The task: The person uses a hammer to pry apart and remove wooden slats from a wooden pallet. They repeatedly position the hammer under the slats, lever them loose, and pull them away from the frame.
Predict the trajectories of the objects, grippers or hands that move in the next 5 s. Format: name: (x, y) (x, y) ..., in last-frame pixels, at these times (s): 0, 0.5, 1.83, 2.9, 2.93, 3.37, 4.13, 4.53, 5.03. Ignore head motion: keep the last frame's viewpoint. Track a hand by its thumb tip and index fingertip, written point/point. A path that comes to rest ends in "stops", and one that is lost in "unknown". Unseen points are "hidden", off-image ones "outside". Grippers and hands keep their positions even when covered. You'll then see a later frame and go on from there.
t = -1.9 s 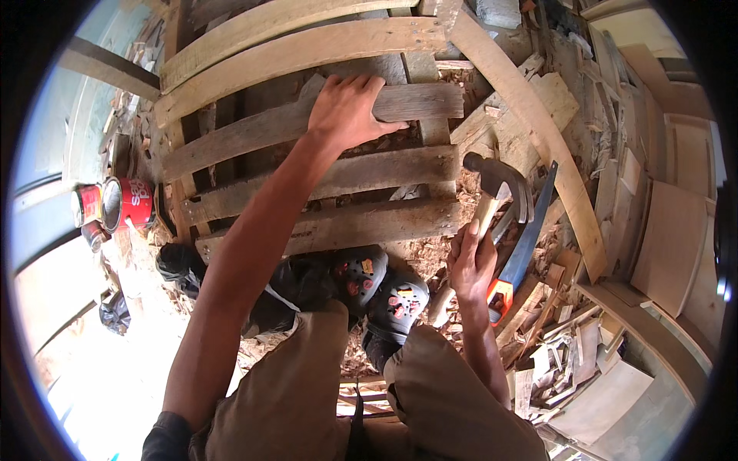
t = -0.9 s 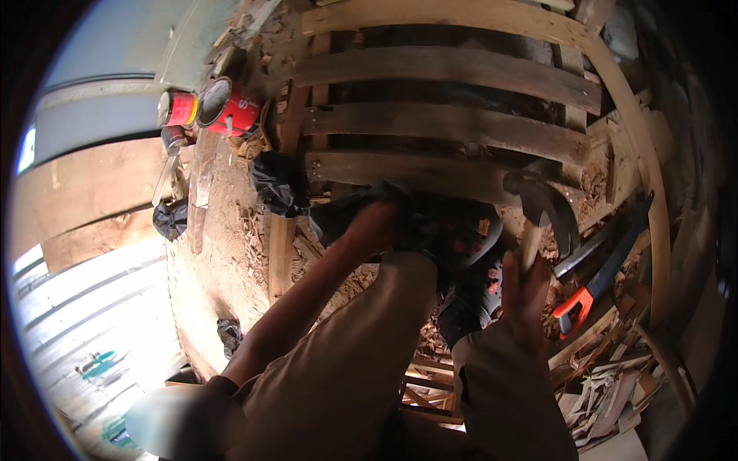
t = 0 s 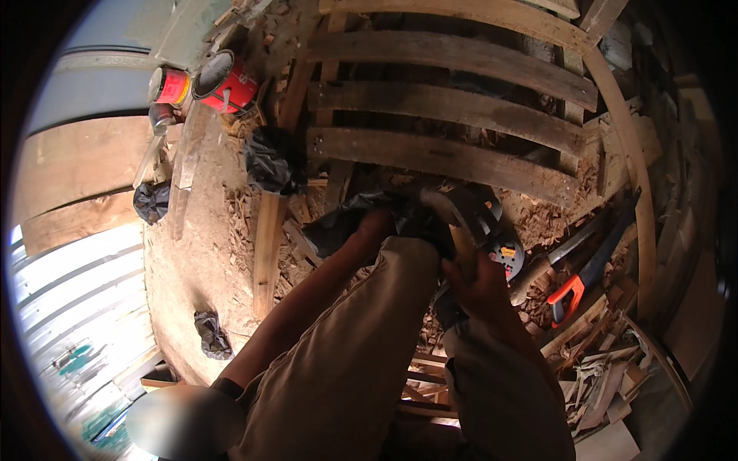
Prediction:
claw hammer with wooden handle: (462, 239) (484, 233) (514, 199) (484, 154) (475, 140) (365, 50) (350, 51) (354, 36) (371, 46)
black plastic bag: (355, 221) (361, 232) (323, 210) stops
left hand: (390, 230)/(392, 218) (368, 231)/(365, 211) (314, 47)/(308, 41) (325, 52)/(318, 52) (327, 52)/(320, 51) (333, 54)/(327, 51) (335, 61)/(330, 54) (318, 54)/(317, 50) (320, 43)/(341, 61)
right hand: (444, 265)/(461, 256) (460, 261)/(473, 254) (487, 218)/(493, 232) (471, 186)/(484, 192) (464, 173)/(478, 178) (371, 72)/(390, 68) (351, 73)/(371, 66) (356, 64)/(377, 62) (370, 70)/(391, 64)

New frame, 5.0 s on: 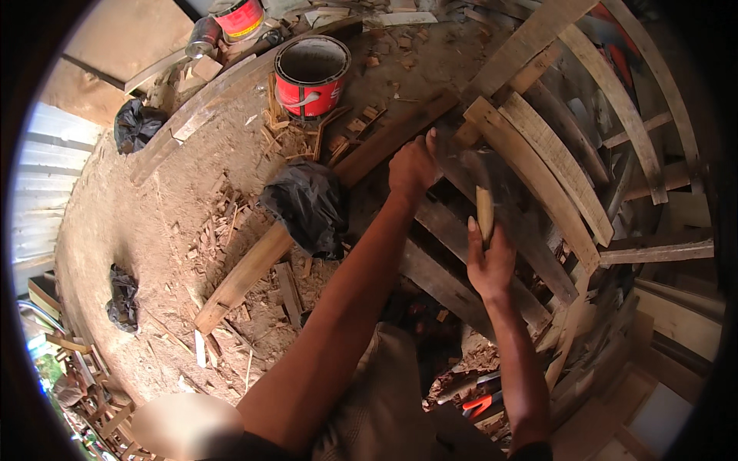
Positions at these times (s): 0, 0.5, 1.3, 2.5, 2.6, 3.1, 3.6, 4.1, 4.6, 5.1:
claw hammer with wooden handle: (484, 198) (479, 206) (499, 206) (473, 191) (473, 196) (465, 194) (458, 188) (530, 221) (476, 203) (454, 192)
left hand: (431, 131)/(426, 153) (425, 130)/(422, 151) (450, 169)/(453, 154) (442, 164)/(443, 148) (433, 144)/(431, 138) (425, 127)/(420, 159) (423, 125)/(416, 160) (419, 124)/(418, 145) stops
right hand: (473, 223)/(483, 221) (452, 219)/(460, 216) (478, 219)/(465, 237) (451, 213)/(461, 216) (454, 219)/(459, 220) (457, 214)/(452, 218) (452, 214)/(449, 220) (488, 226)/(468, 231) (466, 221)/(462, 222) (450, 213)/(453, 213)

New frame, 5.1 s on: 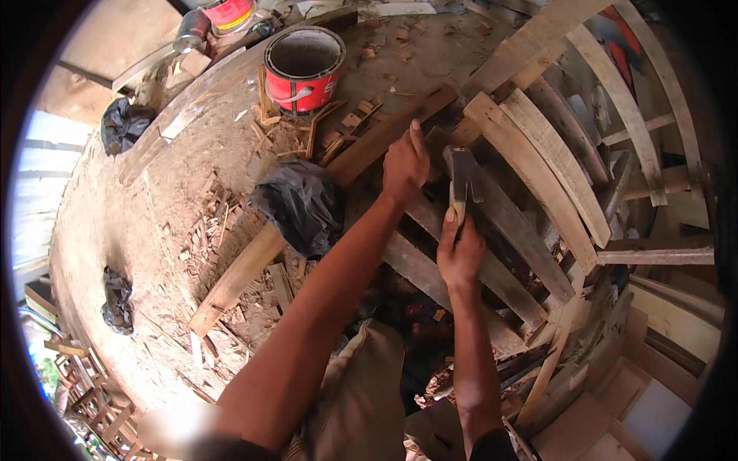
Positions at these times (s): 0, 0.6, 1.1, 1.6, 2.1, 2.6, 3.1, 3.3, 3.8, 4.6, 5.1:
claw hammer with wooden handle: (459, 198) (532, 272) (463, 201) (501, 202) (579, 263) (464, 202) (467, 197) (482, 207) (491, 204) (468, 188) (472, 175)
right hand: (454, 221)/(457, 219) (470, 251)/(461, 239) (464, 226)/(460, 238) (485, 217)/(471, 231) (515, 266)/(484, 241) (455, 223)/(457, 226) (456, 220)/(461, 225) (460, 222)/(461, 221) (490, 227)/(484, 218) (466, 212)/(469, 216) (474, 202)/(471, 211)

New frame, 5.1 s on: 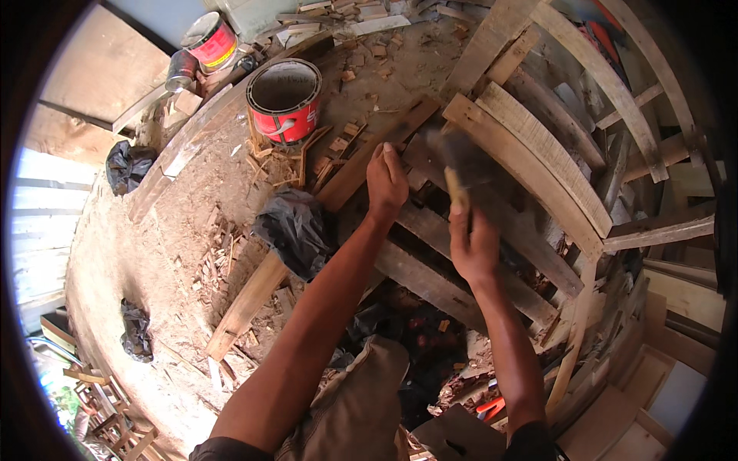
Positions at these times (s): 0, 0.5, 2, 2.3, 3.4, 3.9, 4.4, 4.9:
claw hammer with wooden handle: (453, 180) (449, 191) (448, 194) (486, 193) (519, 351) (507, 360) (460, 361) (444, 362)
black plastic bag: (364, 327) (364, 327) (364, 327) (364, 327) (364, 327) (364, 327) (384, 323) (372, 323)
left hand: (389, 144)/(403, 150) (384, 146)/(390, 137) (398, 146)/(400, 138) (417, 145)/(403, 138) (453, 182)/(448, 153) (437, 313)/(430, 311) (416, 328)/(426, 300) (395, 325)/(398, 314)
right hand: (457, 206)/(458, 215) (444, 214)/(451, 221) (443, 211)/(456, 216) (485, 219)/(483, 244) (501, 364)/(491, 370) (484, 370)/(474, 379) (436, 384)/(436, 383) (428, 384)/(430, 376)

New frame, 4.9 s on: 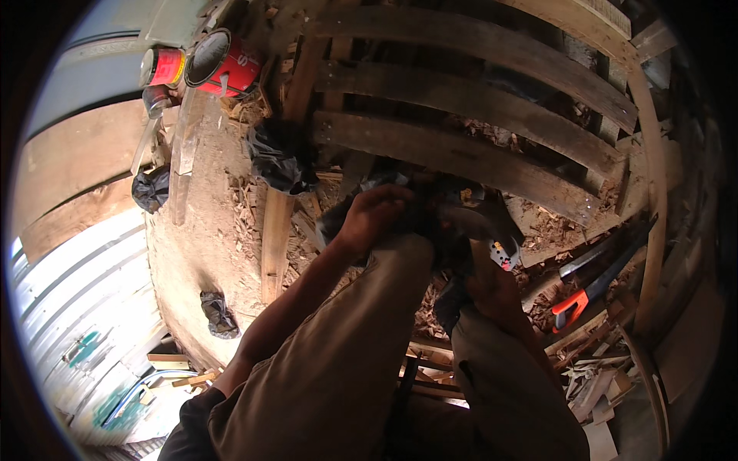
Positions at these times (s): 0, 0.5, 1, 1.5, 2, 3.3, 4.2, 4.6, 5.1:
claw hammer with wooden handle: (479, 247) (540, 167) (532, 155) (532, 155) (532, 155) (532, 154) (574, 207) (577, 213) (670, 216)
black plastic bag: (360, 213) (379, 206) (386, 208) (387, 201) (397, 196) (423, 222) stops
left hand: (402, 211)/(404, 198) (372, 224)/(377, 212) (403, 192)/(403, 181) (402, 205)/(409, 188) (405, 207)/(412, 194) (399, 210)/(401, 200) (612, 110)/(614, 104) (611, 103)/(612, 96) (610, 108)/(613, 104)
right hand: (465, 279)/(471, 269) (529, 197)/(544, 187) (416, 224)/(412, 204) (427, 214)/(431, 190) (429, 216)/(431, 188) (517, 188)/(545, 168) (552, 221)/(542, 226) (556, 227)/(545, 231) (642, 222)/(624, 224)

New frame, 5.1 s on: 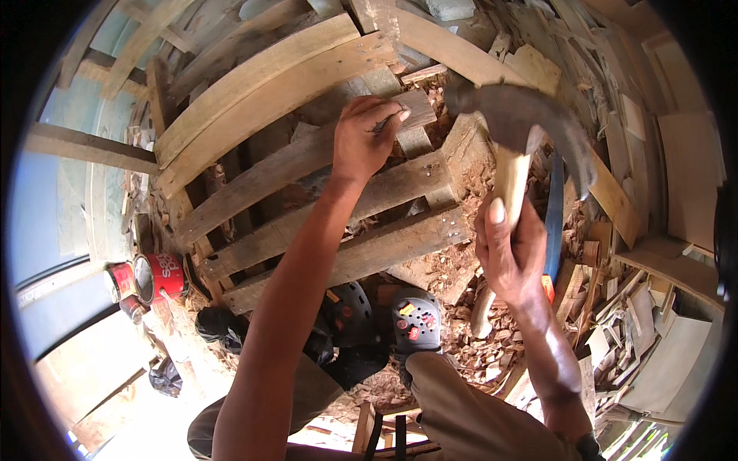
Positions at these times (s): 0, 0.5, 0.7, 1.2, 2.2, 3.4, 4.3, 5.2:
claw hammer with wooden handle: (512, 167) (463, 129) (446, 144) (453, 132) (450, 136) (472, 148) (460, 157) (432, 163)
left hand: (402, 115)/(402, 108) (404, 119)/(403, 112) (407, 119)/(407, 110) (408, 120)/(409, 112) (345, 96)/(332, 126) (350, 98)/(340, 126) stops
right hand: (488, 206)/(484, 216) (451, 174)/(473, 179) (450, 179)/(470, 185) (454, 174)/(473, 183) (457, 179)/(461, 192) (480, 175)/(467, 196) (475, 178)/(471, 195) (442, 186)/(447, 207)

